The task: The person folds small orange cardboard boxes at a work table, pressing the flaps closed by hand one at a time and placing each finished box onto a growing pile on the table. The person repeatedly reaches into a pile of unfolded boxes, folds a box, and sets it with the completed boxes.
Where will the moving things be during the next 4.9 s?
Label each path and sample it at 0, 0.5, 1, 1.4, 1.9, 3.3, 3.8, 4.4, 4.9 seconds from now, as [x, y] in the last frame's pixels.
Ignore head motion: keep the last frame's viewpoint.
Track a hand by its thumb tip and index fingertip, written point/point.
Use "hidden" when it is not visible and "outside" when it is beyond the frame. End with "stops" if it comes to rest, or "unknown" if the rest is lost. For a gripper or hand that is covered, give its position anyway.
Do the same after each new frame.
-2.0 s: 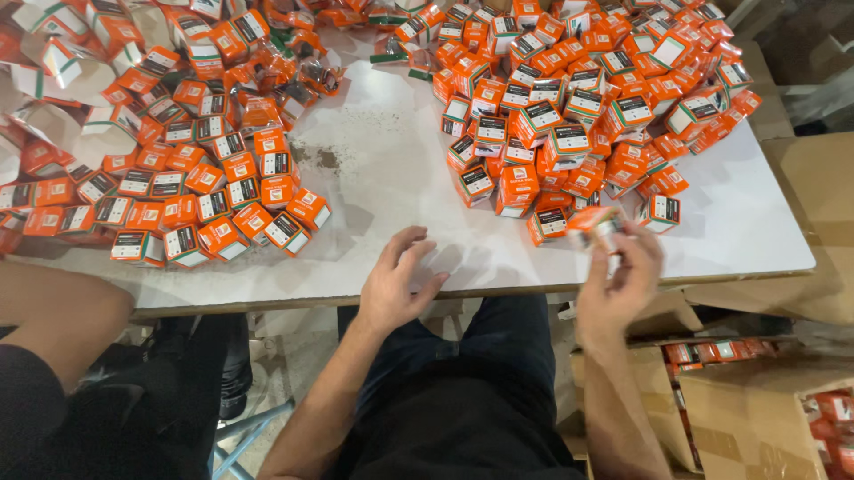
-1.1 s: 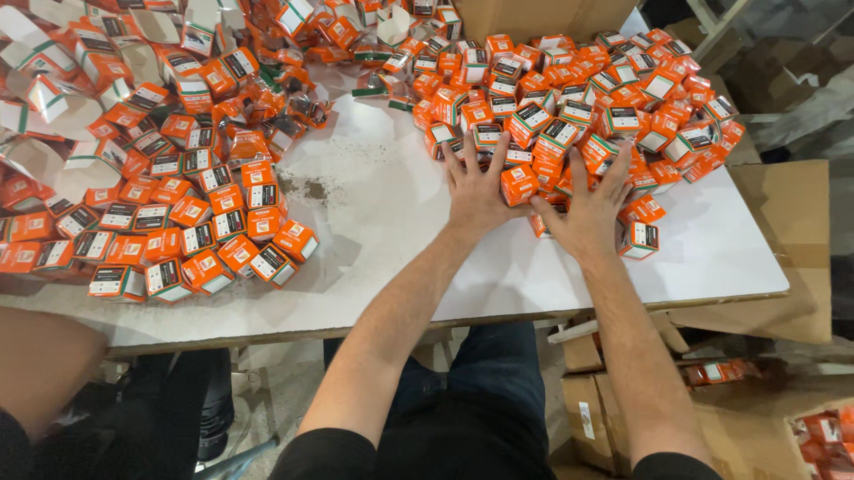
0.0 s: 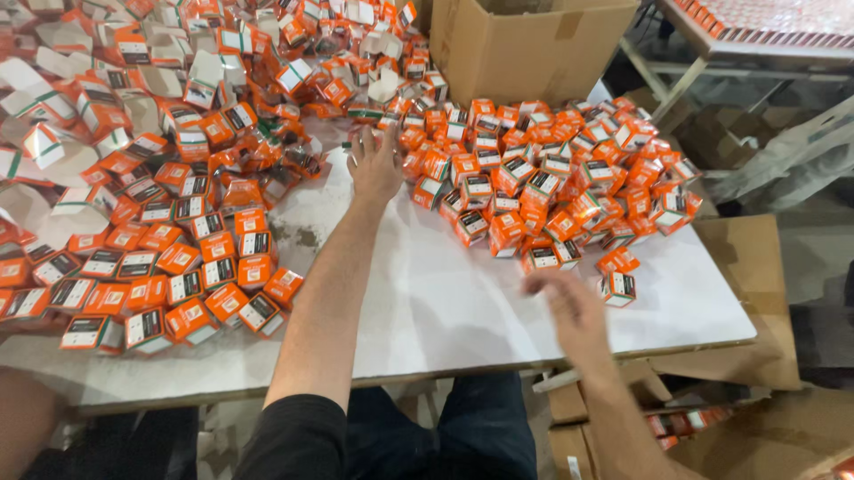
orange plastic parts packet: [367, 116] [354, 158] [374, 215] [385, 210] [419, 262] [444, 294] [447, 303] [452, 315] [431, 312]
orange plastic parts packet: hidden [385, 160] [412, 211] stops
small orange box: hidden hidden hidden hidden hidden [415, 296] [423, 308] [425, 305] [421, 318]
small orange box: hidden [412, 187] [406, 241] [421, 235] stops
left hand: [406, 149]/[396, 106] [403, 165]/[392, 147] [371, 268]/[382, 226] [387, 220]/[386, 200] [383, 211]/[372, 210] [399, 303]/[408, 287] [412, 317]/[418, 304] [429, 324]/[420, 293] [428, 340]/[426, 287]
right hand: [548, 287]/[533, 284] [459, 347]/[461, 339] [408, 266]/[405, 238] [422, 267]/[423, 241] [412, 258]/[403, 241] [425, 285]/[426, 261] [444, 297]/[433, 277] [448, 324]/[456, 284] [443, 335]/[429, 306]

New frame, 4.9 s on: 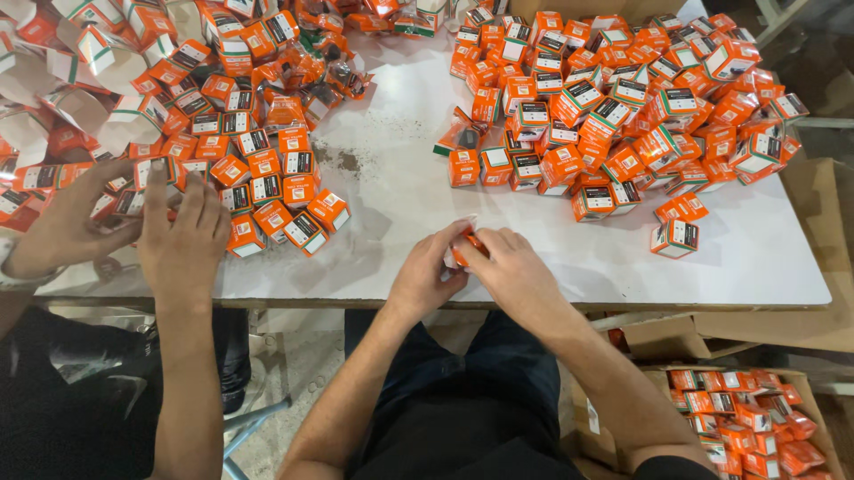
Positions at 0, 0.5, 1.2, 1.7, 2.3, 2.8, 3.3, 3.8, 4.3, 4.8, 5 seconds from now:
small orange box: [458, 253] [463, 250] [465, 250] [466, 248] [471, 248] [474, 248] [472, 250] [467, 250] [548, 204] stops
orange plastic parts packet: hidden hidden hidden [347, 79] [347, 79] [347, 79] [347, 79] [347, 79] [352, 83] [398, 116] [484, 252]
left hand: [463, 275]/[465, 222] [469, 271]/[463, 228] [466, 277]/[459, 241] [461, 275]/[454, 242] [460, 274]/[467, 247] [456, 273]/[467, 253] [457, 271]/[449, 248] [455, 276]/[459, 265] [355, 77]/[345, 29] [398, 120]/[390, 115] [485, 236]/[479, 229]
right hand: [478, 272]/[467, 242] [474, 264]/[473, 236] [473, 264]/[472, 242] [471, 263]/[468, 245] [482, 261]/[479, 237] [477, 248]/[486, 229] [472, 263]/[469, 243] [485, 283]/[469, 251] [505, 259]/[512, 237] [497, 262]/[506, 238] [472, 269]/[495, 225]

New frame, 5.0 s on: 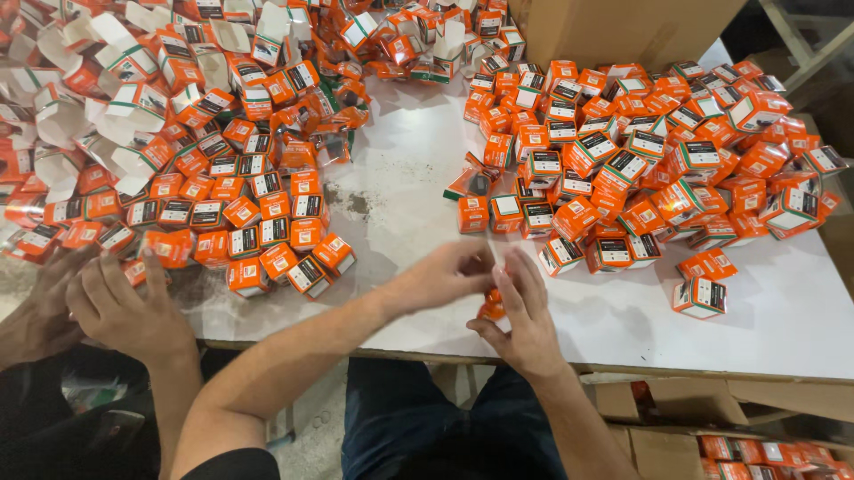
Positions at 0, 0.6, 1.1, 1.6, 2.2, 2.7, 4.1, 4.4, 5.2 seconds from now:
orange plastic parts packet: [492, 301] [507, 357] [509, 340] [511, 320] [514, 311] [513, 303] [480, 302] [479, 303] [489, 313]
small orange box: hidden hidden [413, 53] [494, 271] [481, 293] [480, 291] [484, 296] [483, 296] [494, 298]
left hand: [496, 281]/[490, 273] [420, 74]/[415, 48] [427, 74]/[409, 24] [472, 297]/[488, 252] [483, 318]/[469, 274] [477, 308]/[467, 278] [482, 322]/[486, 272] [480, 321]/[480, 282] [478, 326]/[487, 295]
right hand: [480, 316]/[505, 272] [509, 360]/[506, 361] [515, 375]/[511, 364] [497, 311]/[502, 284] [500, 298]/[502, 285] [502, 289]/[504, 276] [490, 315]/[493, 284] [487, 306]/[486, 290] [497, 299]/[497, 288]

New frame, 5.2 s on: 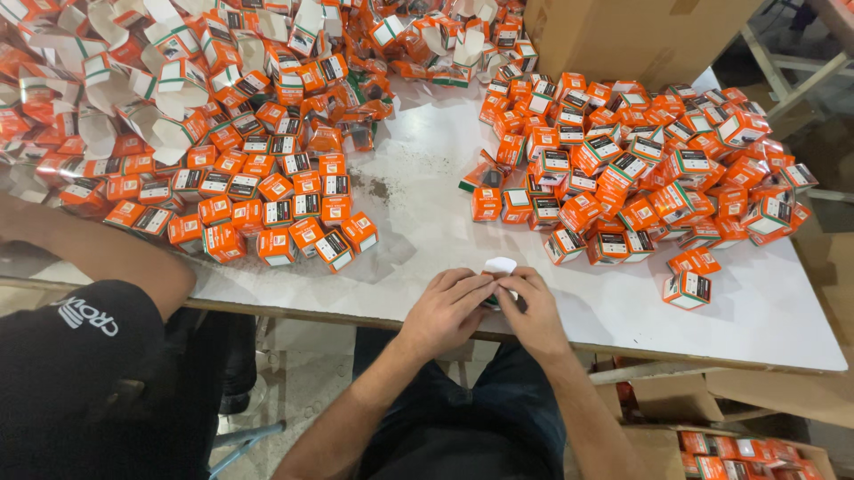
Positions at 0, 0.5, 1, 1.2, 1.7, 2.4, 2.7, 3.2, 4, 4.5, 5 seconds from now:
orange plastic parts packet: [483, 173] [483, 173] [483, 173] [483, 173] [483, 173] [483, 176] [459, 219] [482, 296] [487, 308] [505, 304] [506, 302]
small orange box: [496, 288] [491, 280] [488, 291] [486, 292] [486, 288] [525, 230] stops
small orange box: hidden hidden hidden hidden hidden hidden hidden [283, 66] [344, 174] [468, 276] [470, 299]
left hand: [481, 313]/[493, 283] [479, 312]/[484, 295] [471, 310]/[468, 278] [472, 310]/[469, 278] [475, 311]/[472, 305] [459, 184]/[473, 176] [442, 216]/[433, 215] [315, 96]/[307, 71] [357, 182]/[351, 155] [469, 299]/[470, 274] [442, 308]/[455, 287]
right hand: [498, 291]/[498, 281] [495, 306]/[493, 287] [487, 314]/[483, 289] [484, 310]/[480, 286] [492, 317]/[480, 291] [498, 300]/[499, 285] [478, 292]/[498, 257] [478, 298]/[479, 268] [476, 308]/[474, 287] [476, 298]/[488, 289] [488, 293]/[492, 281]

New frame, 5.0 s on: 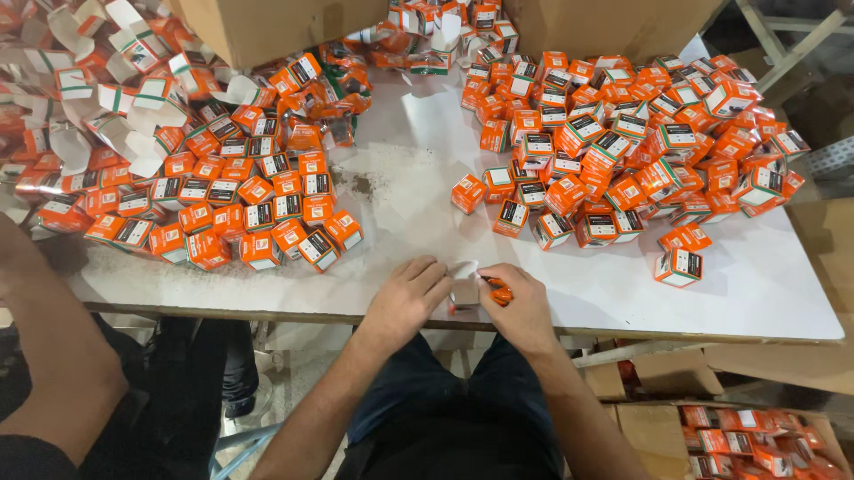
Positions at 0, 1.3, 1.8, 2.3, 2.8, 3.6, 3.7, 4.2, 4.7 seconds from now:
orange plastic parts packet: [498, 291] [472, 289] [470, 283] [470, 280] [474, 275] hidden hidden hidden hidden
small orange box: [463, 289] [467, 280] [463, 287] [467, 280] [473, 277] [470, 284] [470, 284] [469, 282] [509, 241]
left hand: [435, 301]/[446, 279] [466, 310]/[467, 259] [472, 305]/[464, 268] [467, 307]/[465, 271] [462, 310]/[470, 282] [460, 305]/[450, 289] [457, 305]/[449, 284] [460, 308]/[465, 287] [406, 152]/[376, 94]
right hand: [481, 282]/[484, 270] [490, 315]/[471, 277] [473, 281]/[476, 268] [472, 300]/[478, 274] [474, 305]/[478, 277] [474, 306]/[468, 279] [473, 304]/[470, 279] [472, 302]/[474, 288] [520, 269]/[527, 244]

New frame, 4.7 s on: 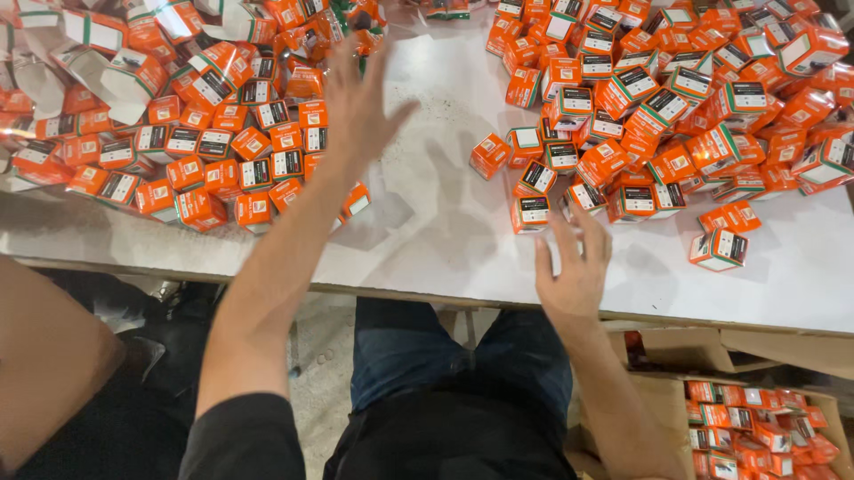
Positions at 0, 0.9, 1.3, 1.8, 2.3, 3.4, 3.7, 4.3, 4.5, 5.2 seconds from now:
bunch of orange plastic packets: [334, 47] [416, 163] [402, 163] stops
orange plastic parts packet: hidden [436, 210] [448, 257] [517, 257] [510, 257] [486, 247] [488, 256] [476, 256] [479, 248] [484, 245]
small orange box: hidden hidden [207, 77] [459, 260] [473, 258] [479, 244] [479, 252] [478, 246] [482, 244] [485, 241]
left hand: [420, 102]/[387, 30] [426, 164]/[431, 132] [239, 81]/[197, 54] [443, 261]/[449, 250] [448, 280]/[454, 261] [474, 278]/[478, 231] [474, 278]/[479, 240] [478, 275]/[481, 232] [478, 275]/[479, 242] [470, 272]/[481, 248]
right hand: [538, 238]/[548, 213] [439, 244]/[442, 205] [433, 278]/[441, 244] [497, 255]/[503, 226] [496, 253]/[498, 238] [472, 271]/[483, 247] [481, 288]/[499, 239] [480, 249]/[485, 233] [485, 260]/[488, 239] [493, 262]/[502, 229]

